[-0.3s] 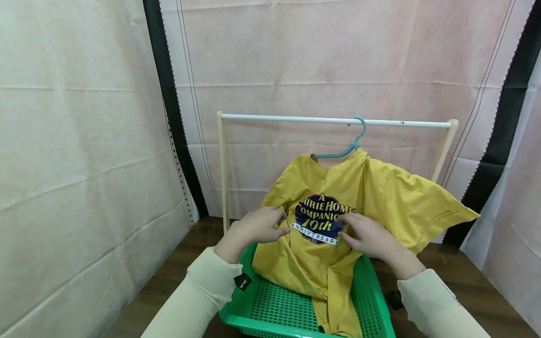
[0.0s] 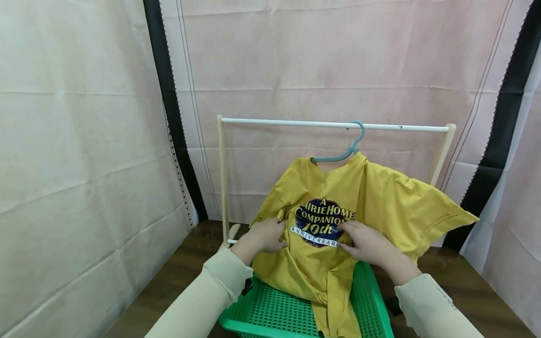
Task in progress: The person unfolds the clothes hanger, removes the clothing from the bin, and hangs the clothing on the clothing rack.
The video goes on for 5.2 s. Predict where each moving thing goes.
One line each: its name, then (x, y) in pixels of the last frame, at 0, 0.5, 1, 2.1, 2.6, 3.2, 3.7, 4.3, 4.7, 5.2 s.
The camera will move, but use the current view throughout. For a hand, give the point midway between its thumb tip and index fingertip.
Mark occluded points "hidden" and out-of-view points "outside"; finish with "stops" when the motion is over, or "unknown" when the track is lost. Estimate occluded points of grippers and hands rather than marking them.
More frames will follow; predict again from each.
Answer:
yellow printed T-shirt: (340, 219) (343, 221) (344, 222) (346, 220) (346, 220) (349, 220) (351, 208) (349, 215) stops
left hand: (286, 234) (280, 247) (277, 244) (283, 235) (285, 246) (280, 235) (283, 218) (291, 243) (290, 245) (290, 234)
right hand: (336, 237) (342, 255) (345, 250) (345, 241) (341, 250) (346, 239) (352, 219) (336, 244) (342, 246) (348, 240)

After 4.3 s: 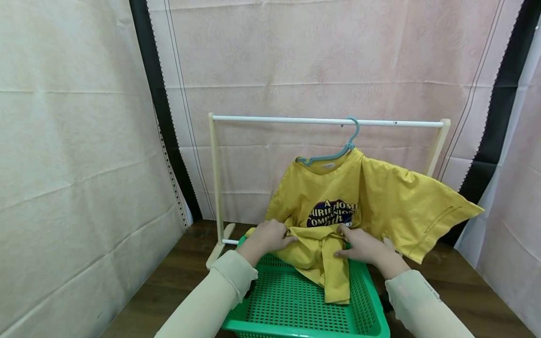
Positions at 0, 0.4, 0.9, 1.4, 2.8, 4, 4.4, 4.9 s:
yellow printed T-shirt: (345, 213) (345, 213) (348, 213) (349, 211) (349, 210) (349, 197) (350, 201) (350, 206)
left hand: (286, 242) (285, 244) (286, 233) (286, 235) (289, 237) (291, 210) (292, 224) (289, 235)
right hand: (332, 243) (337, 245) (344, 239) (337, 238) (333, 247) (341, 208) (338, 214) (334, 233)

